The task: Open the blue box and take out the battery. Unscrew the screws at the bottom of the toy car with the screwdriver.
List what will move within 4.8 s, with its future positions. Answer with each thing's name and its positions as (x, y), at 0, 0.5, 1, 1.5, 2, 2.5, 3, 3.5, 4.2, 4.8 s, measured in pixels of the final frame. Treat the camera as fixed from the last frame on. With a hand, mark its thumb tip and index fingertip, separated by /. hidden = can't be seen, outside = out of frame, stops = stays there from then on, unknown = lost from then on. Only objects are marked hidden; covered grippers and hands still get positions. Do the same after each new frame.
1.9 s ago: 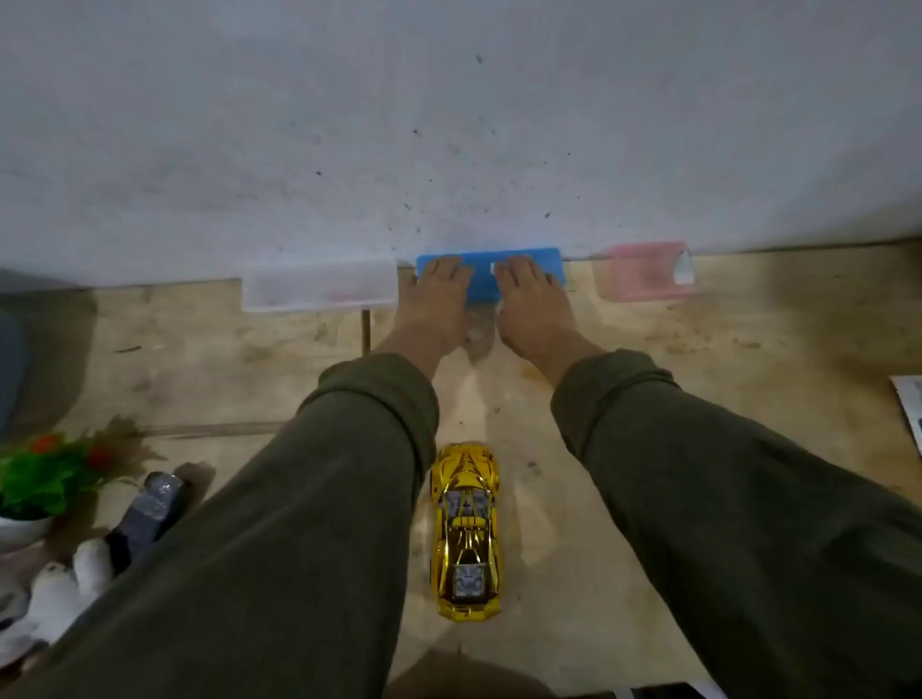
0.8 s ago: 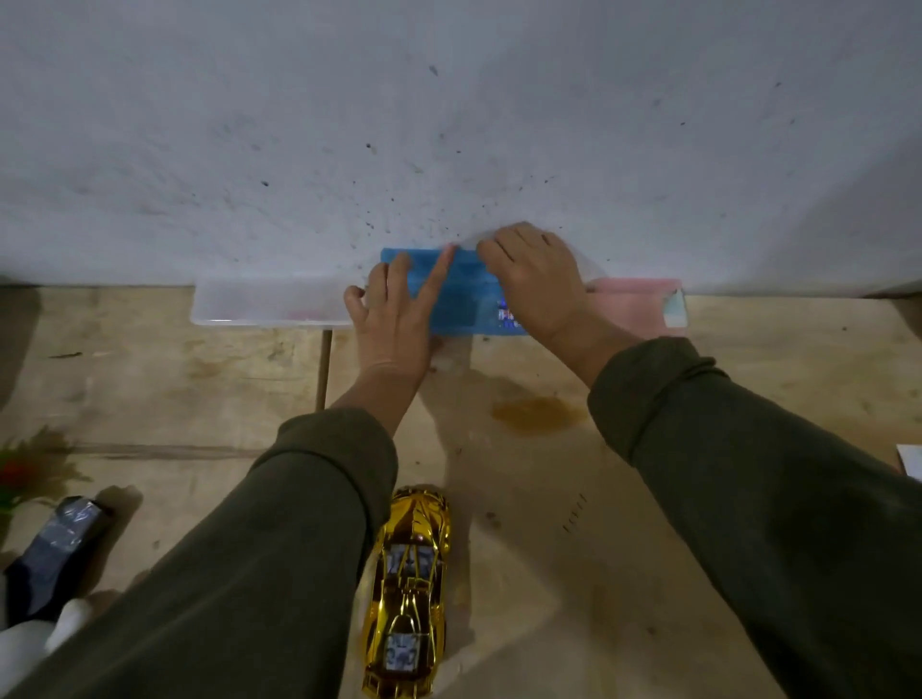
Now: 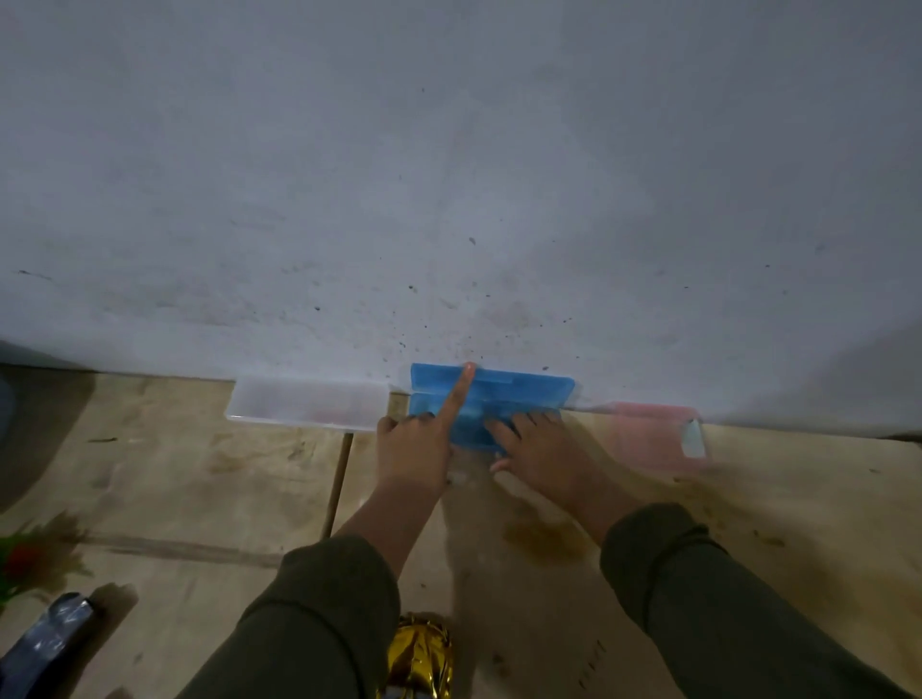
gold toy car: (419, 663) (419, 663) (419, 663) (419, 663) (419, 663) (419, 663) (419, 663) (419, 663) (419, 663) outside
red and clear screwdriver: hidden hidden hidden hidden hidden hidden (292, 422) (281, 426) (405, 450) outside
bunch of blue AA batteries: (521, 442) (517, 462) (513, 482) stops
left hand: (453, 430)/(465, 362) (452, 428)/(463, 359) (444, 467)/(457, 395) (448, 464)/(456, 412) (272, 431)/(264, 376) (270, 422)/(268, 367) (243, 412)/(233, 347) (234, 419)/(223, 342) (261, 475)/(255, 403) outside/(420, 659)
right hand: (488, 462)/(486, 410) (469, 485)/(481, 473) (481, 459)/(491, 403) (487, 452)/(503, 422) (335, 467)/(331, 414) (322, 427)/(309, 374) (310, 401)/(311, 363) (281, 447)/(282, 401) (365, 473)/(394, 412) outside/(513, 657)

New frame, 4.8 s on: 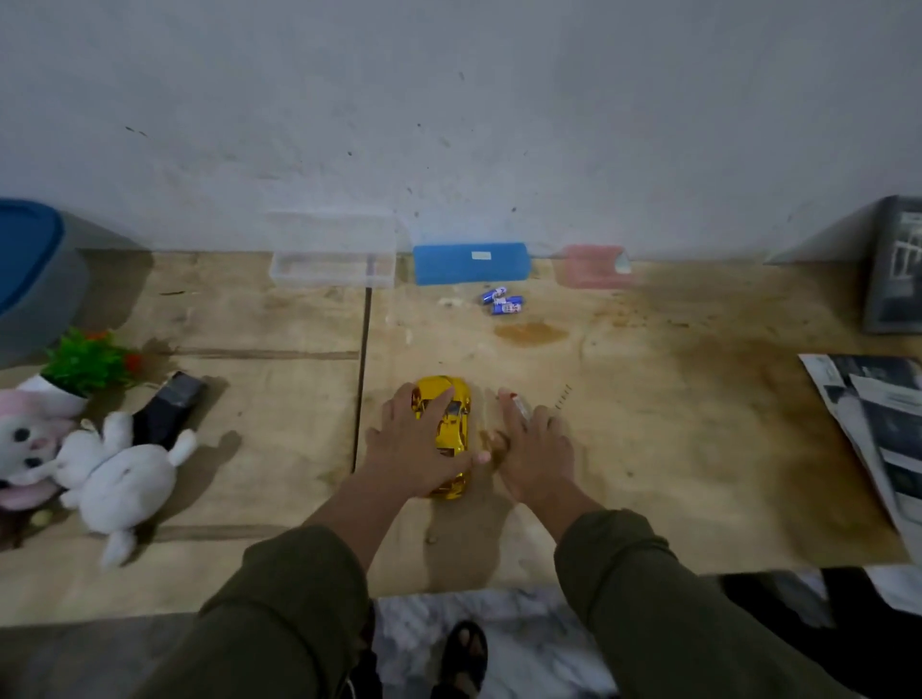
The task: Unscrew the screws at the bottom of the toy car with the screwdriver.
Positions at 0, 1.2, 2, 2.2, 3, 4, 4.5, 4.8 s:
gold toy car: (444, 435) (397, 363) (420, 396) (427, 397) (438, 395) (441, 389) stops
red and clear screwdriver: (520, 409) hidden (503, 418) (503, 327) (481, 320) (444, 300) (444, 291) (445, 284)
black battery cover: hidden (391, 362) (418, 393) (426, 393) (438, 390) (441, 384) (437, 375) (440, 376)
left hand: (484, 449)/(448, 381) (378, 345)/(381, 302) (414, 385)/(409, 355) (422, 388)/(415, 357) (436, 388)/(427, 354) (441, 386)/(428, 352) (435, 381)/(425, 348) (453, 402)/(427, 350)
right hand: (495, 426)/(510, 384) (392, 316)/(402, 282) (503, 389)/(510, 351) (523, 311)/(552, 280) (504, 303)/(508, 267) (439, 274)/(434, 251) (424, 274)/(430, 245) (442, 262)/(436, 225)

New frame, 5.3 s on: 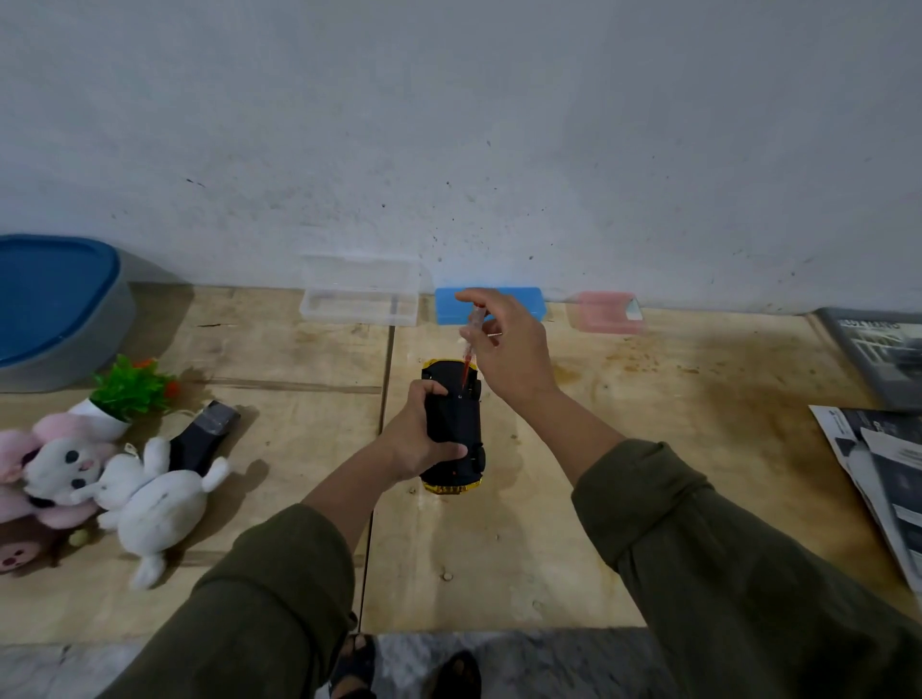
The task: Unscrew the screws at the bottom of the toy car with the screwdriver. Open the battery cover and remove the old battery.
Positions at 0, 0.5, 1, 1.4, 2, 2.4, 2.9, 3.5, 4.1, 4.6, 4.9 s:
gold toy car: (452, 425) (427, 437) (438, 445) (458, 436) (445, 423) (417, 410) (391, 443) (365, 398) (381, 380) (374, 381) (371, 383)
red and clear screwdriver: (471, 347) (512, 501) (503, 498) stops
black battery cover: (454, 421) (428, 429) (437, 439) (489, 421) (540, 469) stops
bunch of blue AA batteries: hidden hidden hidden (455, 436) (448, 422) (422, 410) (392, 443) (363, 396) (382, 379) (373, 381) (371, 380)
left hand: (462, 450)/(443, 396) (438, 459)/(418, 403) (450, 466)/(431, 411) (469, 460)/(450, 388) (458, 456)/(432, 375) (439, 445)/(408, 360) (385, 482)/(390, 372) (368, 432)/(331, 335) (388, 418)/(350, 316) (377, 419)/(340, 317) (373, 419)/(345, 319)
right hand: (467, 326)/(457, 292) (494, 444)/(510, 407) (454, 416)/(466, 374) (485, 409)/(500, 359) (473, 415)/(470, 395) (432, 408)/(433, 385) (412, 431)/(384, 404) (407, 391)/(390, 375) (414, 372)/(403, 356) (391, 366)/(387, 369) (396, 370)/(393, 356)

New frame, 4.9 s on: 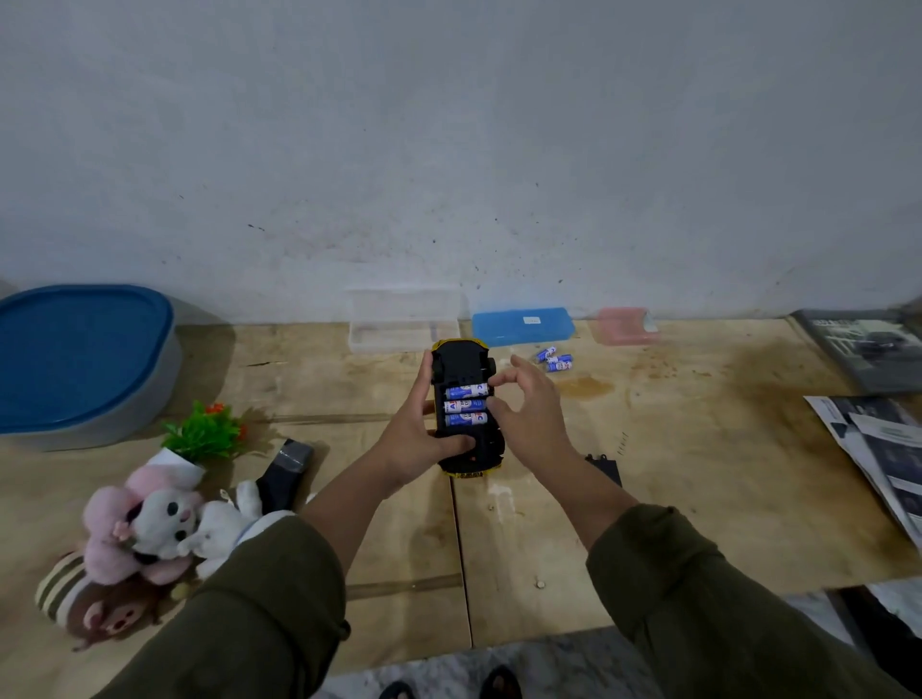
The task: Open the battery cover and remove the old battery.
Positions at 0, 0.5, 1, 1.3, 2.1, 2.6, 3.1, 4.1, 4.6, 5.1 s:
gold toy car: (465, 408) (485, 434) (485, 430) (486, 430) (468, 374) (477, 377) (499, 387) (493, 424) (486, 487) (447, 483)
bunch of blue AA batteries: (465, 405) (481, 435) (494, 432) (511, 425) (545, 374) (556, 378) (571, 388) (583, 384) (580, 464) hidden
left hand: (474, 442)/(431, 351) (482, 471)/(469, 368) (492, 464)/(475, 367) (504, 457)/(480, 365) (515, 401)/(450, 327) (516, 407)/(463, 329) (552, 417)/(489, 337) (546, 435)/(506, 359) (534, 495)/(486, 437) (570, 410)/(544, 367)
right hand: (490, 394)/(485, 382) (476, 354)/(487, 356) (501, 423)/(471, 412) (503, 414)/(480, 409) (515, 377)/(509, 379) (529, 379)/(528, 387) (529, 390)/(532, 381) (515, 401)/(517, 343) (532, 467)/(537, 439) (650, 369)/(645, 329)

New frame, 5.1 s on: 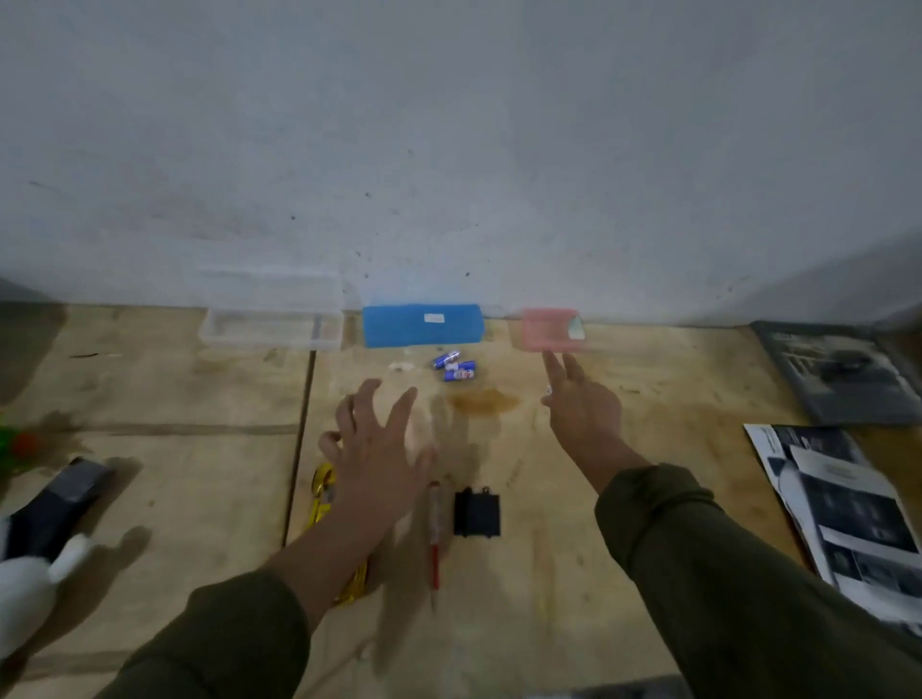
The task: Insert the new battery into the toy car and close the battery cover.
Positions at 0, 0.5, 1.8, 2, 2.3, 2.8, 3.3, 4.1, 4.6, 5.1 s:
small pink box: (553, 329) (553, 329) (555, 321) (560, 317) (559, 310) (554, 322) (553, 330) stops
gold toy car: (334, 530) (334, 530) (334, 530) (334, 530) (334, 530) (334, 530) (334, 530) (334, 530) (334, 530) (358, 509)
bunch of blue AA batteries: (455, 366) (455, 366) (455, 366) (455, 366) (455, 366) (455, 366) (455, 366) (449, 371) (457, 372) (413, 474)
bunch of blue AA batteries: hidden hidden hidden (577, 298) (550, 335) stops
left hand: (435, 438)/(411, 382) (545, 344)/(530, 311) (548, 335)/(553, 276) (545, 338)/(542, 284) (551, 327)/(538, 273) (555, 339)/(541, 298) (547, 359)/(545, 325) (395, 394)/(385, 360) (393, 399)/(386, 368) (379, 520)/(339, 451)
right hand: (550, 388)/(551, 340) (555, 354)/(551, 321) (567, 323)/(570, 310) (569, 288)/(578, 285) (533, 333)/(541, 319) (567, 311)/(578, 281) (555, 356)/(563, 340) (436, 382)/(429, 369) (450, 365)/(444, 356) (372, 478)/(375, 450)

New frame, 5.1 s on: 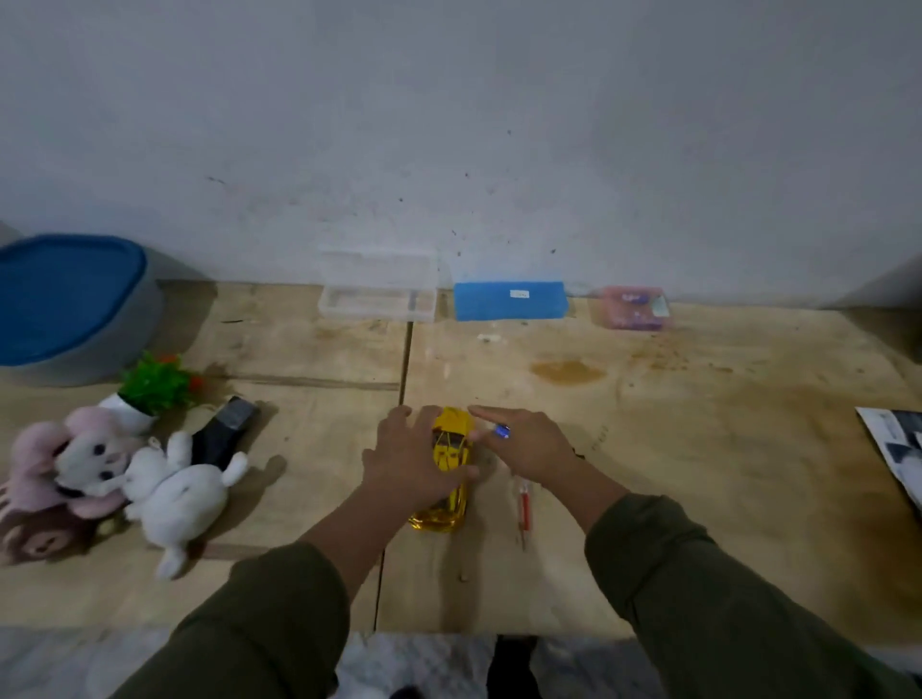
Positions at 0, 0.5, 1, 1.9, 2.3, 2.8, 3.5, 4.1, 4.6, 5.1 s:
gold toy car: (445, 468) (444, 464) (467, 397) (436, 297) (419, 294) (403, 264) (422, 279) (416, 272) (417, 264) (417, 264)
bunch of blue AA batteries: (501, 431) (495, 435) (485, 310) (448, 288) (432, 290) (417, 275) (426, 285) (414, 277) (421, 257) (403, 253)
left hand: (473, 464)/(436, 404) (458, 465)/(431, 387) (468, 374)/(427, 321) (459, 340)/(418, 239) (434, 339)/(401, 233) (421, 313)/(379, 201) (442, 325)/(403, 212) (431, 311)/(396, 212) stops
right hand: (468, 427)/(468, 406) (456, 428)/(462, 384) (453, 294)/(477, 315) (428, 295)/(431, 283) (413, 291)/(412, 286) (418, 239)/(449, 250) (410, 185)/(407, 205) (403, 224)/(410, 223) (417, 245)/(414, 237) (400, 252)/(395, 244)

